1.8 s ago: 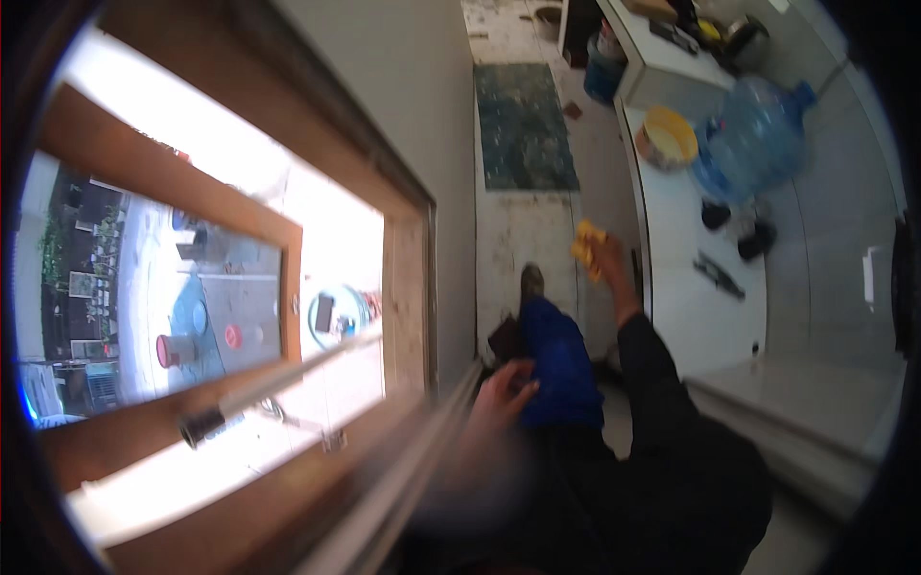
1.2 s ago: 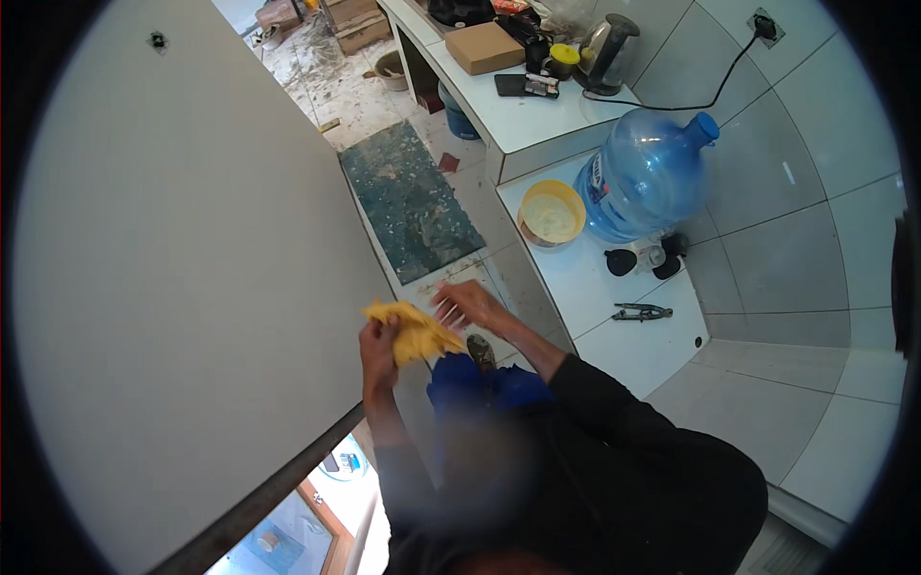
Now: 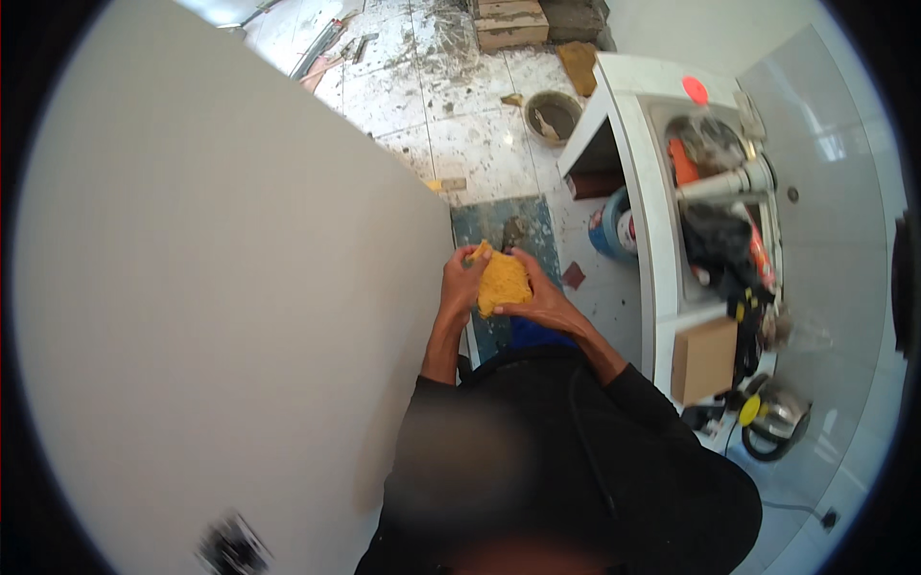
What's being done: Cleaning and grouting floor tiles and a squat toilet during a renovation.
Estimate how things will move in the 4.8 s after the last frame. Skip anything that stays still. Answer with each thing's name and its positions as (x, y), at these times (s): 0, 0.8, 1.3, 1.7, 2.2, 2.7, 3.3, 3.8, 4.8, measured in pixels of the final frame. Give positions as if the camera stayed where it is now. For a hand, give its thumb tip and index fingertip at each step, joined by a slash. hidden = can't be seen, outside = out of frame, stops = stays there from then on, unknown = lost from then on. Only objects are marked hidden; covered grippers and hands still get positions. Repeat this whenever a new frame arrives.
small yellow sponge: (502, 280) (445, 78) (408, 81) (438, 61) (463, 43) (507, 35) (543, 38) (557, 13) (509, 13)
grey mortar bucket: (553, 118) (553, 118) (553, 118) (560, 114) (592, 109) (590, 97) (590, 97) (590, 97) hidden
left hand: (486, 253)/(481, 249) (429, 68)/(427, 77) (401, 68)/(392, 78) (431, 48)/(421, 54) (456, 32)/(447, 38) (502, 31)/(493, 34) (465, 39)/(453, 41) (529, 33)/(528, 34) (532, 13)/(531, 10)
right hand: (498, 306)/(512, 252) (508, 64)/(511, 73) (581, 93)/(575, 110) (584, 119)/(574, 119) (610, 119)/(607, 123) (556, 63)/(567, 69) (545, 36)/(548, 42) (560, 16)/(561, 10) (512, 20)/(510, 12)

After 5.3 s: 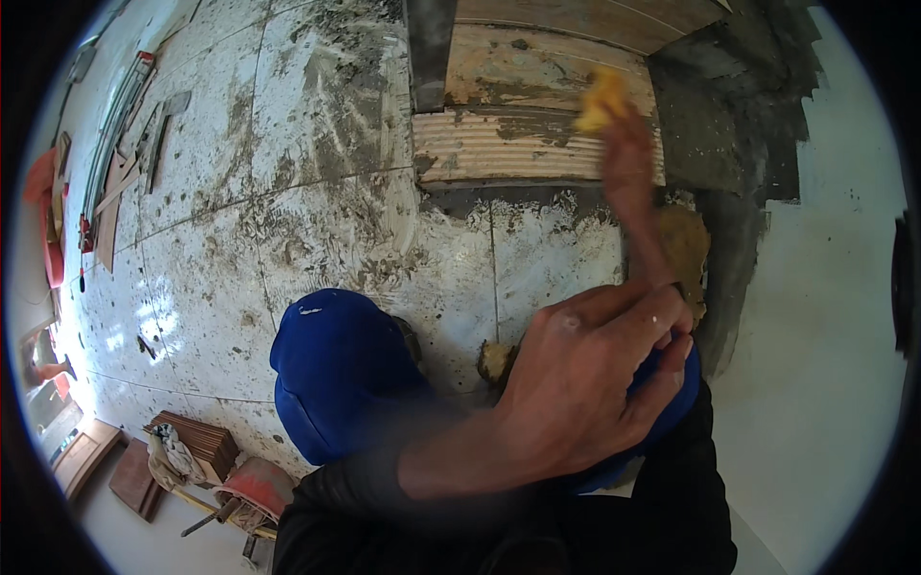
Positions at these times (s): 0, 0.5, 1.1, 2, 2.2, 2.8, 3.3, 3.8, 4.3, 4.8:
small yellow sponge: (603, 101) (522, 112) (683, 142) (617, 149) (674, 159) (473, 72) (672, 103) (538, 78) (615, 61) (699, 90)
left hand: (668, 345)/(672, 330) (682, 371)/(690, 358) (675, 414)/(680, 402) (670, 423)/(681, 405) (679, 415)/(686, 398) (673, 365)/(673, 349) (678, 376)/(675, 359) (680, 360)/(677, 340) (686, 391)/(685, 373) (674, 397)/(675, 381)
right hand: (608, 126)/(604, 105) (540, 148)/(528, 118) (690, 168)/(691, 150) (638, 183)/(635, 155) (670, 189)/(671, 164) (500, 85)/(483, 62) (675, 129)/(673, 107) (556, 96)/(540, 71) (613, 81)/(606, 61) (687, 96)/(689, 89)

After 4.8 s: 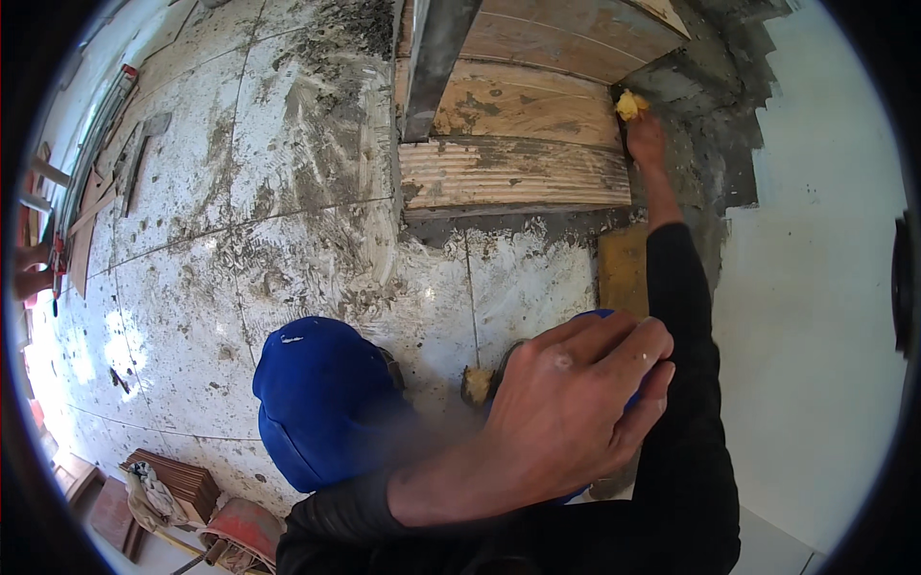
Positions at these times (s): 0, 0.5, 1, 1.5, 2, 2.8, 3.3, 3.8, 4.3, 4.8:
small yellow sponge: (630, 105) (495, 114) (509, 140) (560, 144) (478, 142) (525, 130) (498, 137) (506, 158) (506, 160) (601, 245)
left hand: (656, 369)/(655, 354) (652, 359)/(656, 340) (638, 358)/(642, 341) (652, 383)/(656, 361) (645, 351)/(646, 333) (668, 391)/(660, 361) (656, 400)/(655, 364) (664, 446)/(667, 409) (650, 444)/(647, 411) (636, 418)/(632, 398)
right hand: (619, 112)/(621, 106) (523, 134)/(517, 113) (524, 164)/(517, 144) (585, 163)/(575, 145) (508, 167)/(491, 145) (533, 150)/(516, 134) (505, 158)/(487, 135) (522, 183)/(498, 164) (532, 188)/(510, 169) (600, 242)/(617, 233)

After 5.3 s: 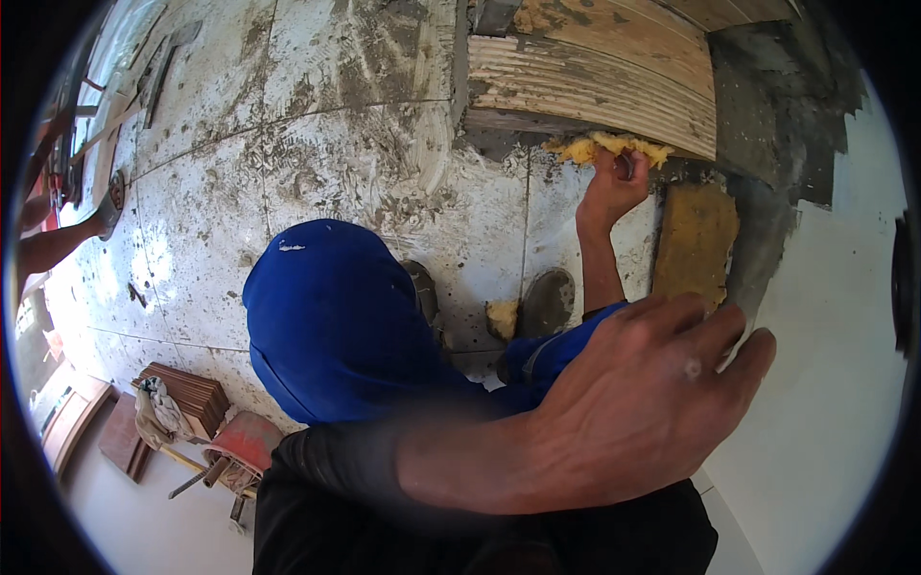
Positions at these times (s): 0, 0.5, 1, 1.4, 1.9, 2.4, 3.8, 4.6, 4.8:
small yellow sponge: (610, 148) (568, 133) (465, 174) (638, 203) (626, 155) (568, 151) (638, 253) (627, 228) (633, 223)
left hand: (716, 396)/(739, 338) (723, 383)/(742, 336) (714, 385)/(734, 342) (650, 337)/(659, 312) (334, 299)/(338, 209) (447, 254)/(482, 150) (577, 241)/(584, 213) (606, 221)/(606, 220) (612, 228)/(609, 225)
right hand: (609, 145)/(621, 142) (544, 135)/(566, 133) (464, 202)/(471, 175) (626, 213)/(639, 193) (624, 165)/(642, 157) (564, 160)/(582, 142) (660, 254)/(650, 238) (632, 239)/(638, 230) (633, 221)/(635, 218)

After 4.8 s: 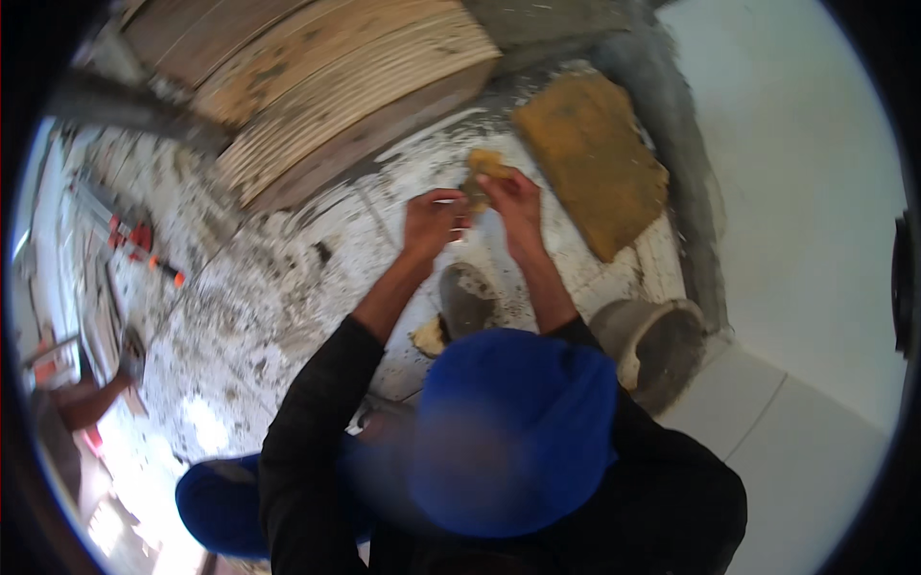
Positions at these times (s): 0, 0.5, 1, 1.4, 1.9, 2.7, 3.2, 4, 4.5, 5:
small yellow sponge: (482, 178) (464, 183) (493, 148) (463, 164) (404, 205) (341, 235) (400, 218) (341, 269) (395, 219) (483, 111)
left hand: (462, 199)/(462, 198) (336, 334)/(348, 277) (245, 442)/(205, 368) (223, 410)/(195, 332) (230, 407)/(209, 327) (207, 437)/(200, 364) unknown
right hand: (478, 177)/(484, 172) (466, 134)/(474, 129) (474, 115)/(484, 107) (455, 124)/(468, 112) (396, 163)/(401, 150) (296, 232)/(290, 222) (400, 171)/(405, 159) (320, 231)/(320, 222) (404, 229)/(402, 194) (479, 125)/(473, 105)

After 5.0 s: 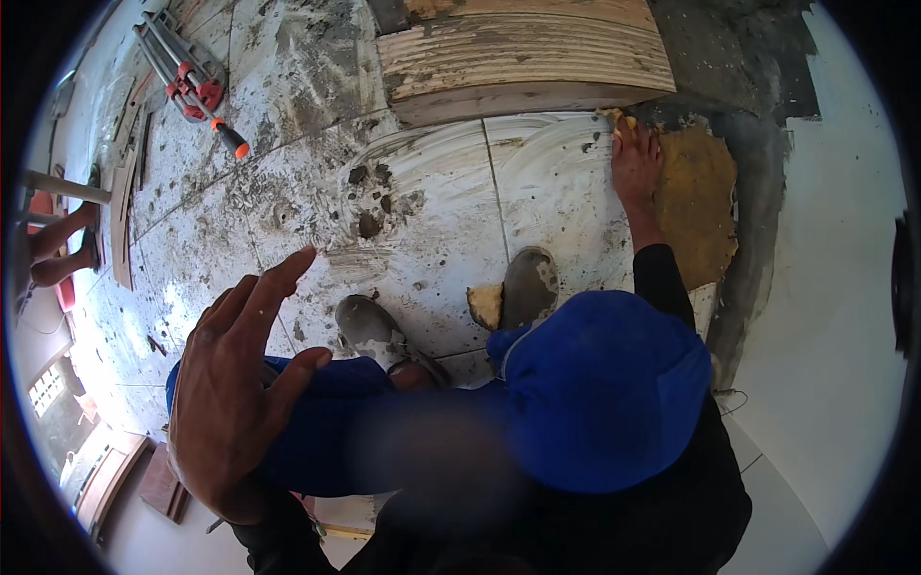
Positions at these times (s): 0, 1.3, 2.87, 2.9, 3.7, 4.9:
small yellow sponge: (622, 125) (610, 138) (638, 128) (643, 124) (569, 129) (684, 243)
left hand: (313, 362)/(301, 253) (324, 297)/(345, 197) (303, 280)/(313, 199) (304, 280)/(315, 199) (338, 301)/(357, 214) (417, 265)/(455, 216)
right hand: (613, 136)/(616, 115) (618, 133)/(622, 134) (650, 121)/(656, 130) (653, 119)/(658, 128) (597, 118)/(602, 116) (670, 250)/(691, 243)

